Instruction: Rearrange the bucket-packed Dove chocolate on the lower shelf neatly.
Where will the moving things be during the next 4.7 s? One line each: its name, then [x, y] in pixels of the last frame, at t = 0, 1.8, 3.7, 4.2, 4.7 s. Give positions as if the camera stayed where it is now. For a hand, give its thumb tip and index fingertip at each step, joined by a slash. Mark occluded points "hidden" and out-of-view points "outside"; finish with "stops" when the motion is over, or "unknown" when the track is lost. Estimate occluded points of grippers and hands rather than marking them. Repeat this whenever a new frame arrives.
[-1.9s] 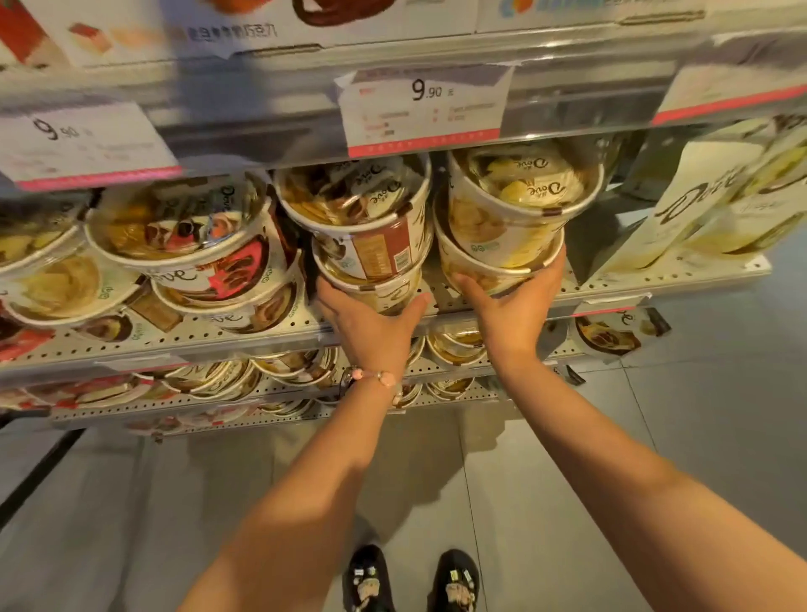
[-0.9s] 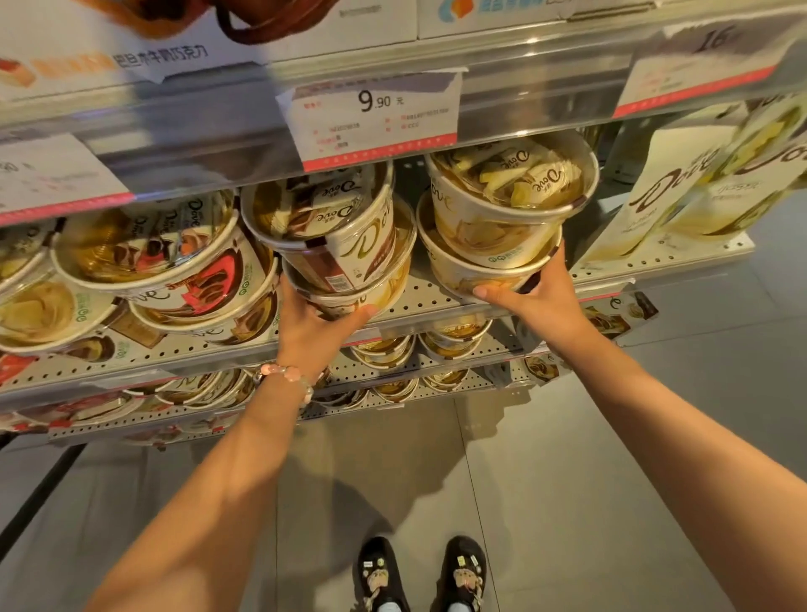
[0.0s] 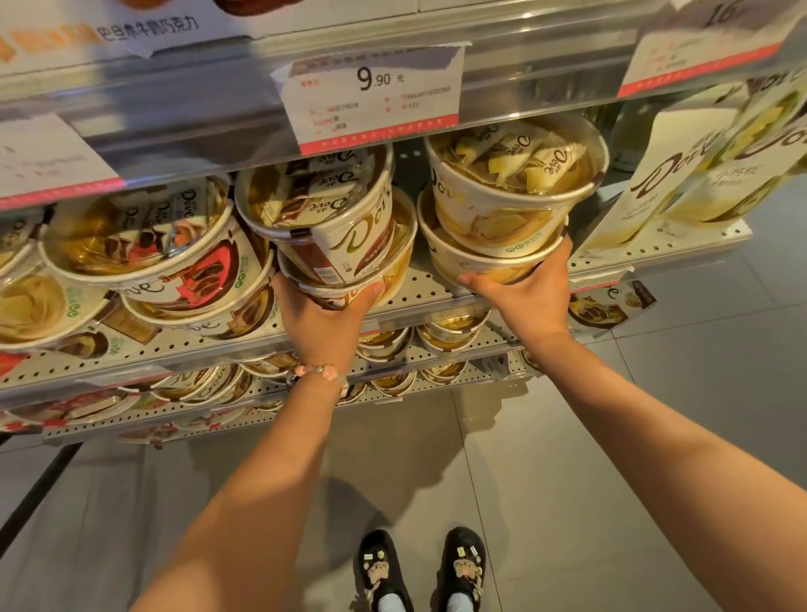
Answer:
yellow Dove tub: [358, 280] [360, 282] [394, 278] stops
yellow Dove tub: [489, 261] [491, 253] [461, 258] stops
left hand: [380, 285]/[289, 251] [410, 288]/[301, 270] [391, 232]/[327, 221] unknown
right hand: [460, 274]/[533, 226] [450, 262]/[541, 224] [460, 204]/[574, 159] [464, 217]/[580, 162] [456, 216]/[574, 163]

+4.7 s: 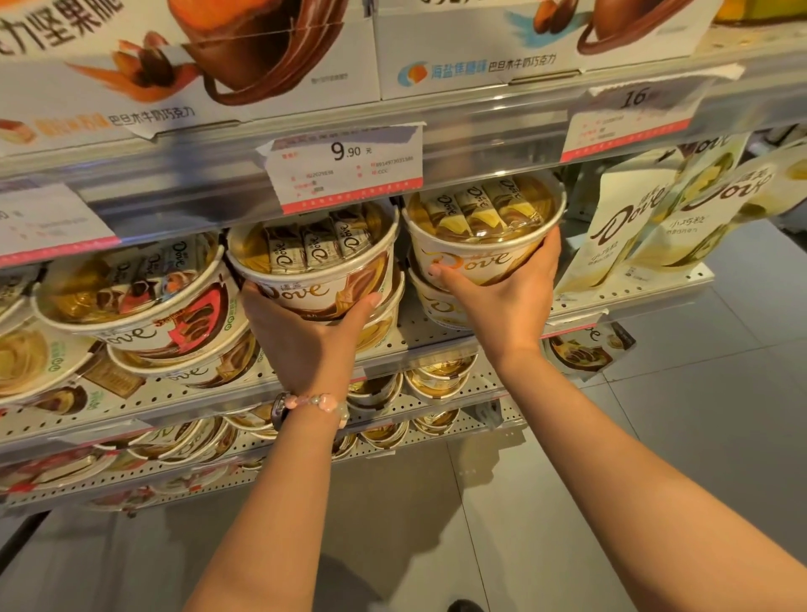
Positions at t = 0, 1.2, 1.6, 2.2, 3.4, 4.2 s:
yellow Dove tub: [484, 227] [476, 229] [461, 238] stops
Dove white chocolate pouch: [614, 230] [614, 230] [614, 230] [595, 224] [551, 229] [530, 185]
Dove white chocolate pouch: [706, 215] [706, 215] [706, 215] [690, 213] [678, 213] [660, 175]
left hand: [383, 299]/[328, 295] [371, 294]/[262, 276] [487, 305]/[463, 282] [619, 267]/[566, 247] [589, 271]/[564, 256] [599, 337]/[556, 316]
right hand: [433, 264]/[538, 216] [445, 271]/[534, 218] [612, 281]/[641, 225] [694, 248]/[765, 197] [673, 246]/[717, 212] [689, 293]/[766, 255]

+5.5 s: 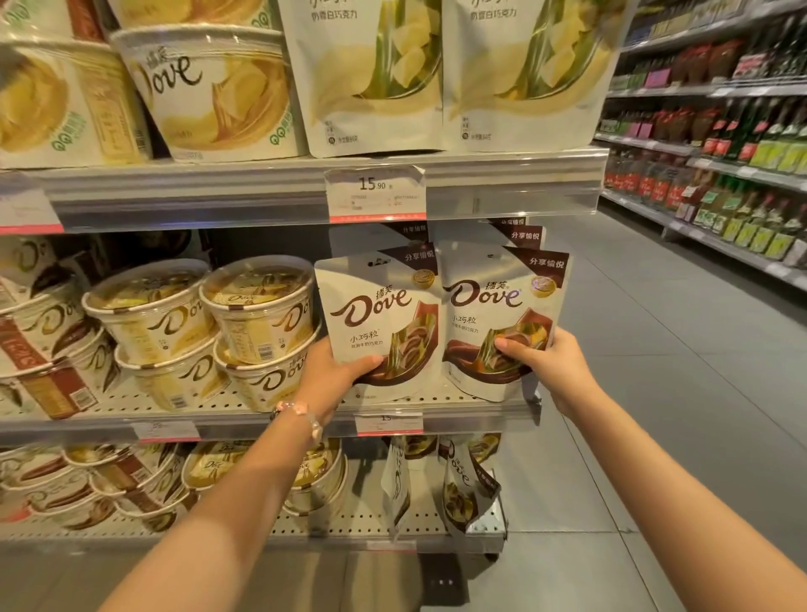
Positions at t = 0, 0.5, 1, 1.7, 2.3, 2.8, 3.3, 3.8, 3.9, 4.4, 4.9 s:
Dove milk chocolate pouch: [397, 486] [397, 486] [397, 486] [397, 486] [397, 486] [397, 486] [397, 484] [395, 481] [399, 478] [393, 479] [389, 472]
left hand: [381, 358]/[369, 331] [422, 368]/[333, 350] [425, 370]/[331, 336] [399, 374]/[341, 333] [392, 382]/[326, 344] [407, 457]/[365, 423] [405, 460]/[386, 445] [389, 461]/[389, 464] [387, 458]/[389, 463] [384, 469]/[378, 459] [393, 498]/[378, 475]
right hand: [495, 338]/[507, 321] [464, 358]/[567, 341] [466, 344]/[549, 322] [476, 353]/[520, 316] [471, 361]/[543, 309] [476, 418]/[559, 379] [462, 462]/[479, 445] [469, 458]/[468, 458] [470, 453]/[470, 461] [480, 459]/[485, 445] [475, 502]/[482, 487]

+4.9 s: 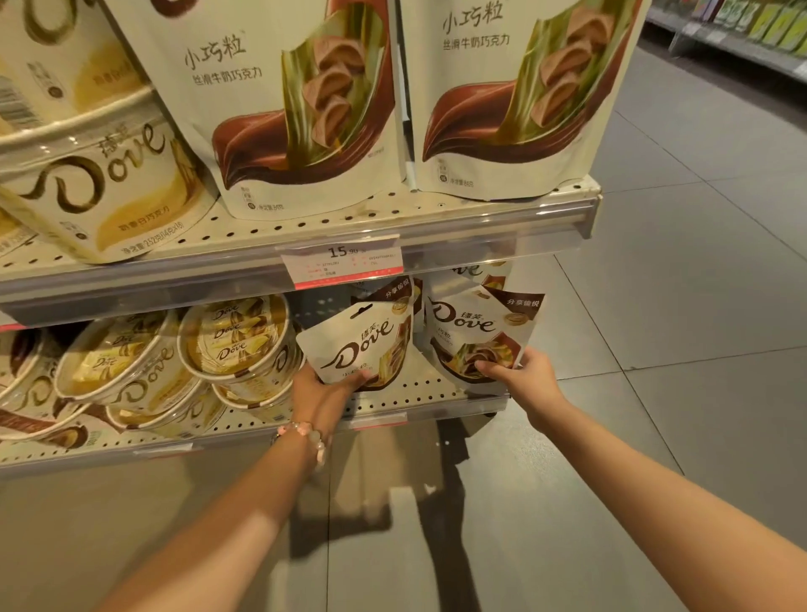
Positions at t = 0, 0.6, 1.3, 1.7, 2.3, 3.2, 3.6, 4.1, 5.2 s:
yellow Dove tub: [57, 57] [57, 57] [57, 57] [57, 57] [57, 57] [57, 57] [79, 40] [110, 46] [112, 45]
yellow Dove tub: [101, 183] [101, 183] [101, 183] [101, 183] [101, 183] [101, 183] [89, 189] [108, 182] [120, 188]
left hand: [371, 371]/[348, 347] [362, 369]/[353, 353] [338, 378]/[345, 362] [344, 377]/[335, 364] [326, 397]/[316, 385] outside outside outside outside
right hand: [477, 362]/[484, 344] [492, 354]/[487, 346] [493, 358]/[488, 347] [494, 359]/[497, 346] [484, 364]/[520, 308] [20, 242]/[142, 123] outside/[170, 131] [21, 206]/[187, 144] [21, 230]/[179, 142]

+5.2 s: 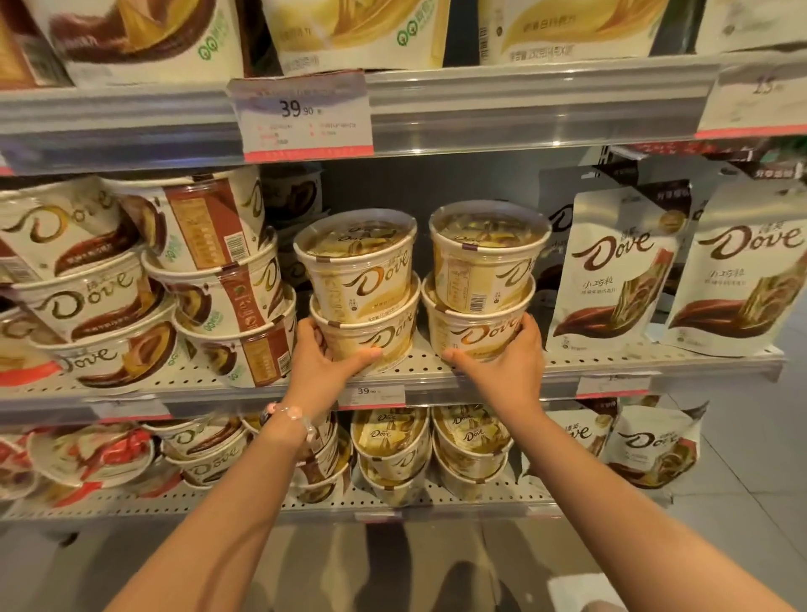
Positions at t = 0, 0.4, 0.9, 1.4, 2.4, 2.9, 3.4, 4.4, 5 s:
yellow Dove tub: [358, 262] [357, 261] [350, 261] [353, 262] [348, 261] [350, 261] [350, 261] [348, 252] [335, 236]
yellow Dove tub: [368, 333] [368, 330] [360, 331] [362, 333] [361, 329] [360, 330] [360, 331] [358, 329] [355, 318]
left hand: [381, 354]/[335, 313] [415, 344]/[310, 308] [389, 342]/[320, 310] [382, 356]/[312, 309] [413, 333]/[304, 325] [407, 339]/[304, 320] [405, 343]/[304, 318] [400, 353]/[303, 315] [420, 494]/[361, 452]
right hand: [441, 351]/[518, 306] [453, 356]/[537, 292] [450, 349]/[537, 303] [450, 342]/[534, 306] [445, 336]/[545, 308] [452, 341]/[541, 309] [455, 339]/[543, 309] [477, 361]/[539, 318] [459, 483]/[514, 458]

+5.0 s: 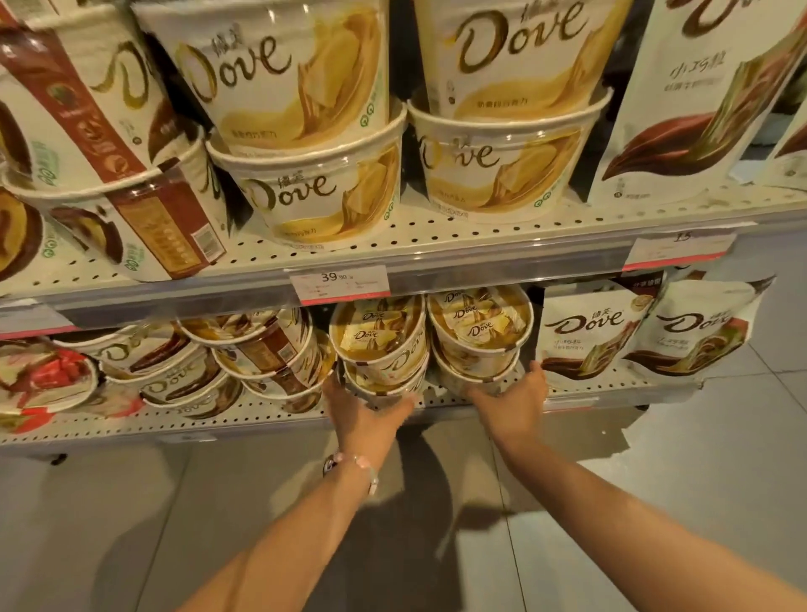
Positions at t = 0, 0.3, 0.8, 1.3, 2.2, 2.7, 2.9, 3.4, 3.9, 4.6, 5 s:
yellow Dove tub: [480, 328] [483, 324] [483, 324] [490, 326] [494, 323] [495, 321] [496, 325] [499, 325] [502, 326] stops
yellow Dove tub: [478, 379] [473, 378] [473, 385] [480, 388] [484, 385] [485, 383] [487, 386] [489, 389] [491, 387] stops
left hand: [417, 397]/[345, 356] [423, 397]/[350, 360] [409, 395]/[348, 360] [405, 405]/[343, 365] [408, 397]/[357, 362] [417, 388]/[353, 369] [414, 388]/[355, 369] [407, 396]/[357, 364] [419, 386]/[354, 361] [411, 394]/[360, 352] [433, 391]/[351, 368]
right hand: [462, 382]/[528, 352] [440, 383]/[506, 336] [453, 383]/[511, 333] [469, 393]/[516, 347] [476, 390]/[515, 351] [460, 384]/[525, 351] [462, 387]/[521, 352] [474, 392]/[520, 351] [466, 391]/[525, 351] [482, 395]/[530, 342] [457, 388]/[541, 353]

